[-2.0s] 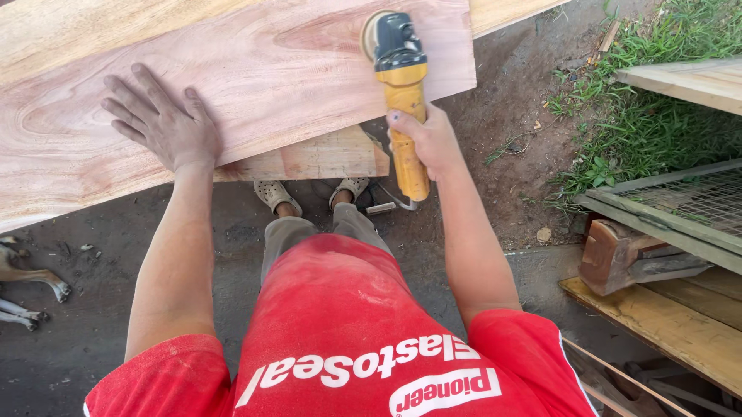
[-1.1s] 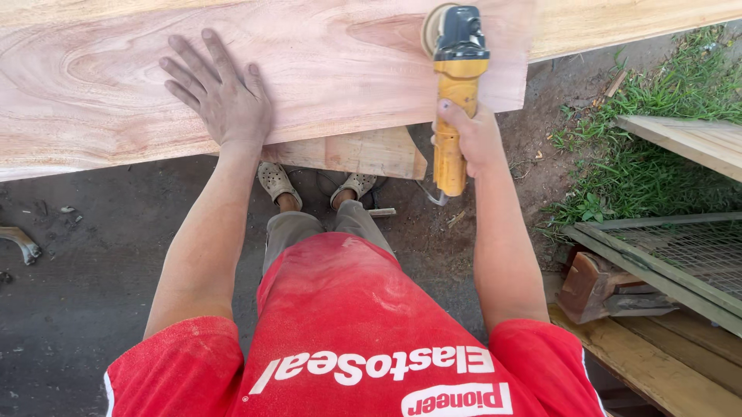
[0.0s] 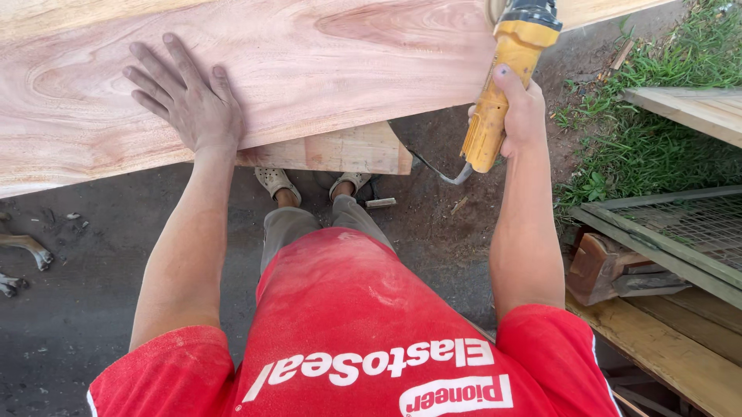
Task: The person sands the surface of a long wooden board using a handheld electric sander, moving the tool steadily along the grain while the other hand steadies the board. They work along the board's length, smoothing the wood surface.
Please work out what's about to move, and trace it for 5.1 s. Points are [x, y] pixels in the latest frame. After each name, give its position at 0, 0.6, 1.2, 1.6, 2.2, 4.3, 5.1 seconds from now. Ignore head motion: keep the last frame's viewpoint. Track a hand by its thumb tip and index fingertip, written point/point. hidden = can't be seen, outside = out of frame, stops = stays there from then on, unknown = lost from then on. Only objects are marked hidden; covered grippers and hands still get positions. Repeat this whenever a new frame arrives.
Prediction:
yellow and black electric sander: [508, 76] [410, 113] [452, 110] [485, 99] [453, 149] [322, 169] [360, 135]
left hand: [217, 68]/[165, 34] [210, 61]/[159, 31] [200, 59]/[147, 27] [193, 60]/[140, 29] [190, 54]/[139, 24] [98, 57]/[75, 24] [102, 61]/[63, 22]
right hand: [499, 74]/[489, 78] [397, 132]/[397, 120] [441, 124]/[439, 118] [473, 102]/[467, 103] [444, 162]/[441, 155] [305, 185]/[314, 178] [344, 146]/[348, 142]

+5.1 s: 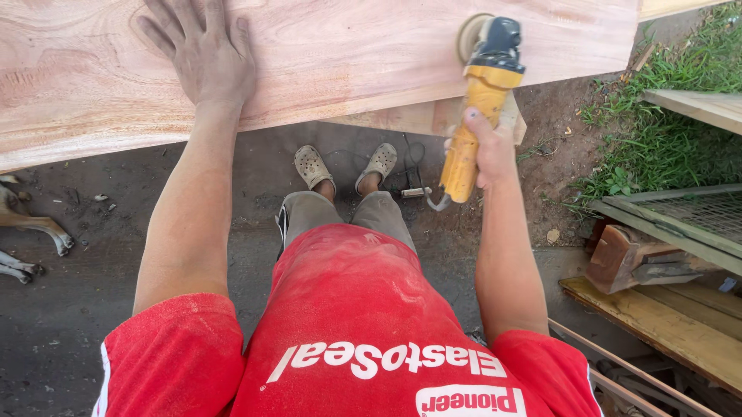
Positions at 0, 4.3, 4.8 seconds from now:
yellow and black electric sander: [482, 104] [241, 106] [368, 101]
right hand: [466, 114]/[463, 112] [225, 126]/[240, 122] [351, 110]/[358, 108]

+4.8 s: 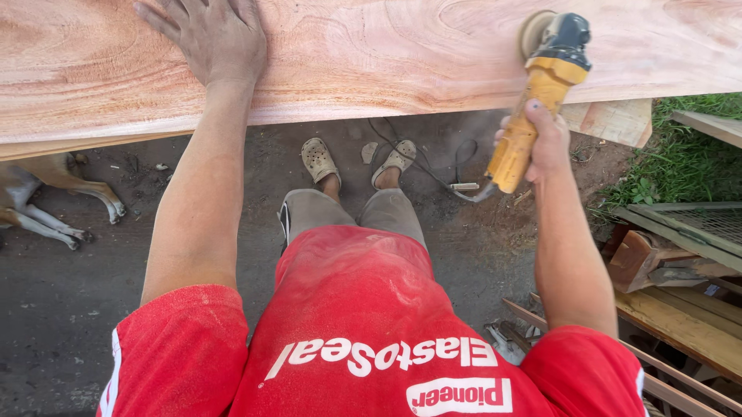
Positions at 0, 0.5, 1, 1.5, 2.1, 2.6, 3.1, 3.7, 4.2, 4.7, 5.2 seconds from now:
yellow and black electric sander: [541, 97] [378, 108] [486, 126] [397, 138] [448, 138] [452, 131] [415, 150] [489, 154] [449, 158] [531, 147] [479, 133]
left hand: outside outside outside outside outside outside outside outside outside [355, 48]/[320, 5] [363, 44]/outside
right hand: [525, 105]/[520, 103] [368, 132]/[371, 122] [473, 137]/[469, 135] [388, 159]/[390, 147] [435, 154]/[434, 147] [438, 145]/[438, 140] [406, 170]/[409, 159] [475, 166]/[473, 160] [440, 177]/[437, 163] [519, 159]/[514, 154] [474, 154]/[473, 142]

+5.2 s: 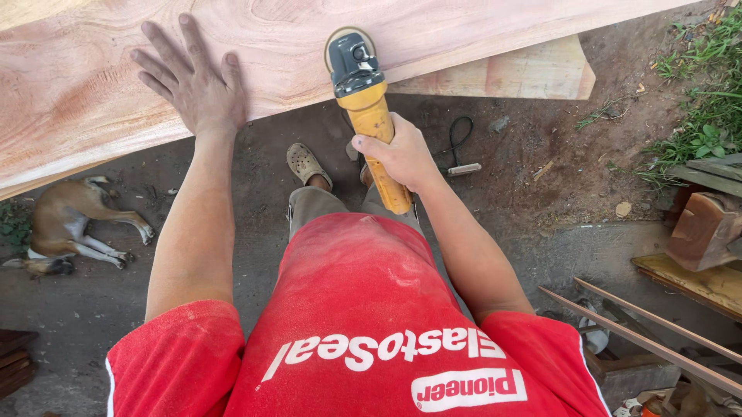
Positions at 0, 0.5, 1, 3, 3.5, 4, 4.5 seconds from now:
yellow and black electric sander: [370, 117] [501, 86] [408, 122] [296, 150] [286, 153] [241, 155] [314, 120]
right hand: [364, 141]/[372, 128] [486, 102]/[484, 102] [403, 144]/[408, 129] [282, 166]/[291, 160] [273, 173]/[284, 163] [234, 175]/[246, 163] [300, 135]/[311, 133]

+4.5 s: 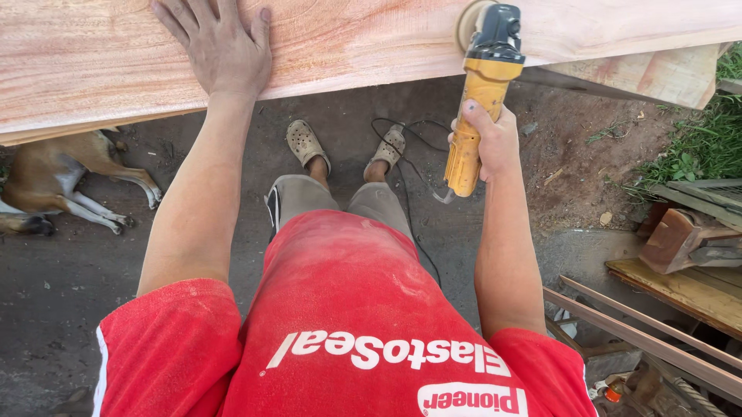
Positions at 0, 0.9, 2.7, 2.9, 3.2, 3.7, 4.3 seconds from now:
yellow and black electric sander: [483, 93] [537, 110] [526, 82] [508, 89] [450, 102] [555, 101] [557, 103]
left hand: [264, 7]/outside [236, 4]/outside unknown
right hand: [468, 105]/[466, 106] [520, 122]/[515, 119] [513, 92]/[506, 94] [490, 103]/[486, 101] [442, 119]/[442, 112] [537, 111]/[530, 108] [545, 113]/[537, 111]

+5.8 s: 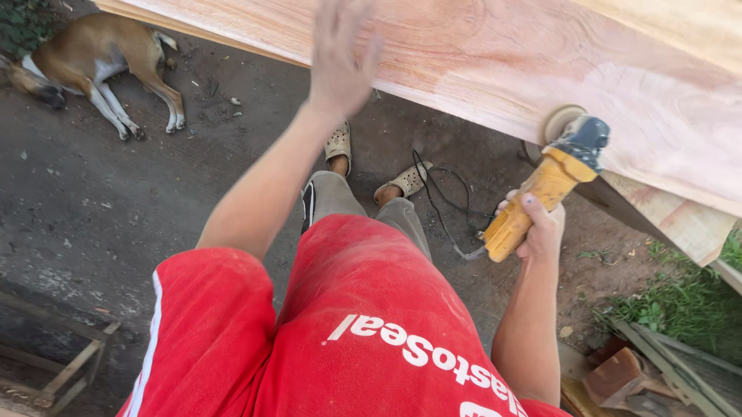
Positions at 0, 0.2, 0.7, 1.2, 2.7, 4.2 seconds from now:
yellow and black electric sander: [547, 183] [475, 156] [426, 142] [488, 165] [361, 107] [380, 120]
left hand: [383, 67]/[377, 37] [407, 149]/[406, 135] [422, 146]/[430, 168] [488, 165]/[466, 181] [357, 110]/[378, 137] [377, 126]/[393, 147]
right hand: [526, 197]/[525, 185] [455, 179]/[458, 167] [409, 171]/[414, 151] [467, 184]/[467, 169] [350, 140]/[356, 123] [364, 149]/[375, 134]

